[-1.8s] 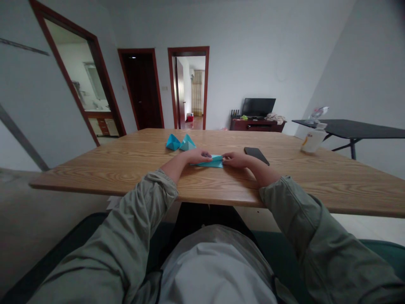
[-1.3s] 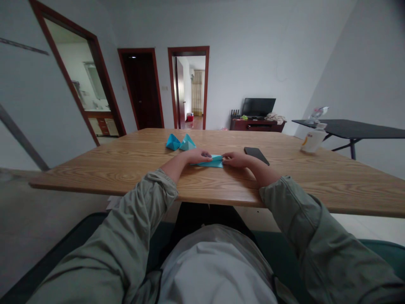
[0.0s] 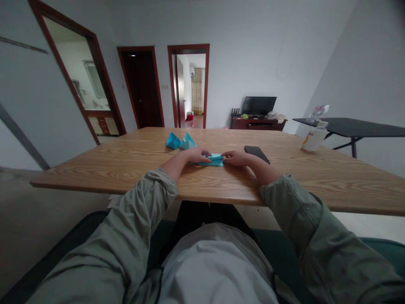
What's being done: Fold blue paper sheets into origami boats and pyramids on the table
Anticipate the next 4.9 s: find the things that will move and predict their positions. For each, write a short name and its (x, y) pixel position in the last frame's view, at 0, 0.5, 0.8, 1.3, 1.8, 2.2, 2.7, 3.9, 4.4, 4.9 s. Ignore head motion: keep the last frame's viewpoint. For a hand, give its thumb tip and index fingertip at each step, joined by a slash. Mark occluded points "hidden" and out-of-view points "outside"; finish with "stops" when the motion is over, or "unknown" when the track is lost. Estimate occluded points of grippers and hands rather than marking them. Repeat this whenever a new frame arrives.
light blue origami paper sheet: (212, 160) (210, 154) (210, 144) (209, 155) (216, 143) (214, 134) (206, 156) (212, 162) (213, 163) (220, 162)
left hand: (209, 163)/(211, 158) (207, 148)/(207, 150) (200, 134)/(203, 135) (197, 150)/(195, 148) (199, 138)/(196, 126) (223, 135)/(215, 121) (205, 149)/(204, 140) (212, 165)/(213, 155) (209, 165)/(213, 160) (216, 166)/(220, 158)
right hand: (223, 161)/(221, 157) (222, 158)/(221, 154) (225, 144)/(224, 150) (224, 153)/(224, 147) (234, 137)/(242, 129) (221, 131)/(220, 129) (221, 151)/(217, 139) (221, 166)/(214, 160) (221, 158)/(216, 160) (225, 156)/(219, 159)

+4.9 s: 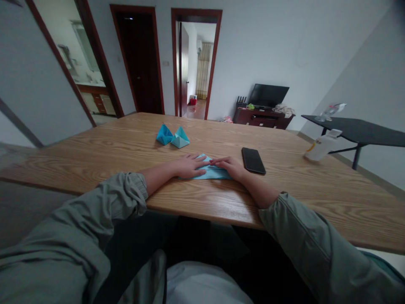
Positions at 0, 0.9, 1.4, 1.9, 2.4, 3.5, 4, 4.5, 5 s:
light blue origami paper sheet: (210, 169) (211, 172) (208, 170) (205, 165) (204, 164) (203, 162) (204, 158) stops
left hand: (205, 174)/(211, 163) (203, 187)/(211, 167) (198, 174)/(205, 169) (191, 163)/(196, 161) (190, 158)/(195, 154) (192, 164)/(195, 154) (193, 159)/(197, 151) stops
right hand: (216, 164)/(209, 165) (219, 164)/(213, 165) (217, 165)/(212, 166) (215, 175)/(211, 165) (218, 163)/(216, 162) (214, 167)/(212, 163) (219, 160)/(219, 152) (223, 158)/(224, 153) (223, 158)/(227, 156)

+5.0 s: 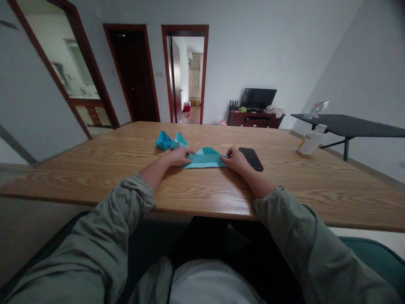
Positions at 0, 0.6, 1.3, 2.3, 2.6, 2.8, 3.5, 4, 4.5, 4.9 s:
light blue origami paper sheet: (206, 159) (204, 161) (204, 161) (210, 161) (209, 161) (208, 162) (204, 162) (203, 162) (213, 163) (215, 165)
left hand: (191, 162)/(196, 155) (191, 163)/(197, 156) (193, 159)/(199, 155) (203, 164)/(202, 167) (203, 164)/(201, 167) (202, 163)/(202, 165) (188, 159)/(193, 155) (191, 161)/(191, 155) (210, 169)/(210, 159) (212, 173)/(211, 160)
right hand: (222, 158)/(226, 156) (220, 162)/(217, 161) (221, 159)/(214, 158) (223, 158)/(224, 153) (222, 160)/(221, 158) stops

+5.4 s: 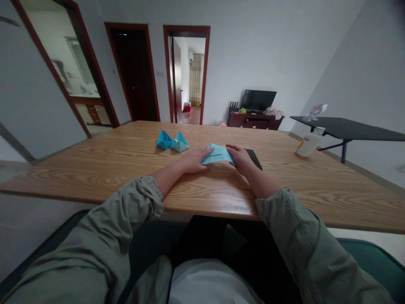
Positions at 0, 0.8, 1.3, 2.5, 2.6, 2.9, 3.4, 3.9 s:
light blue origami paper sheet: (217, 155) (203, 131) (202, 143) (204, 158) stops
left hand: (211, 168)/(214, 149) (199, 131)/(203, 131) (186, 142)/(184, 134) (189, 156)/(184, 158) (189, 156)/(182, 158) (188, 159)/(185, 152) (187, 160)/(185, 152) (187, 161)/(184, 156)
right hand: (227, 148)/(225, 146) (209, 152)/(209, 157) (219, 150)/(217, 148) (222, 157)/(226, 164) (222, 158)/(226, 164) (221, 160)/(224, 154) (222, 158)/(225, 153) (221, 159)/(224, 156)

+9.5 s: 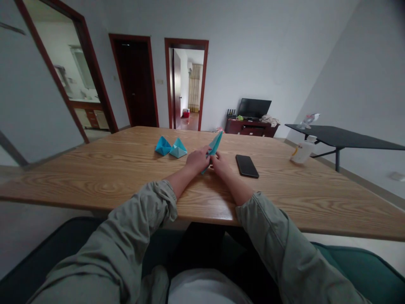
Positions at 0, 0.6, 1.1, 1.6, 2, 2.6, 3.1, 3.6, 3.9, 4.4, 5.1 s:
light blue origami paper sheet: (214, 149) (213, 156) (206, 169) (207, 168) (207, 167) (207, 171) (208, 173) (208, 177) (208, 174) (205, 147) (214, 150)
left hand: (210, 156)/(211, 150) (208, 152)/(209, 148) (196, 169)/(204, 163) (203, 176)/(207, 164) (205, 177)/(211, 169) (204, 163)/(208, 156) (207, 172)/(208, 166) (210, 170)/(209, 157) (211, 164)/(211, 163) (204, 144)/(198, 145) (212, 156)/(211, 154)
right hand: (211, 155)/(208, 153) (215, 157)/(213, 159) (214, 172)/(210, 163) (210, 178)/(209, 164) (210, 177)/(209, 165) (214, 166)/(214, 171) (214, 169)/(214, 164) (211, 170)/(210, 162) (212, 161)/(214, 153) (210, 152)/(211, 148) (224, 148)/(216, 148)

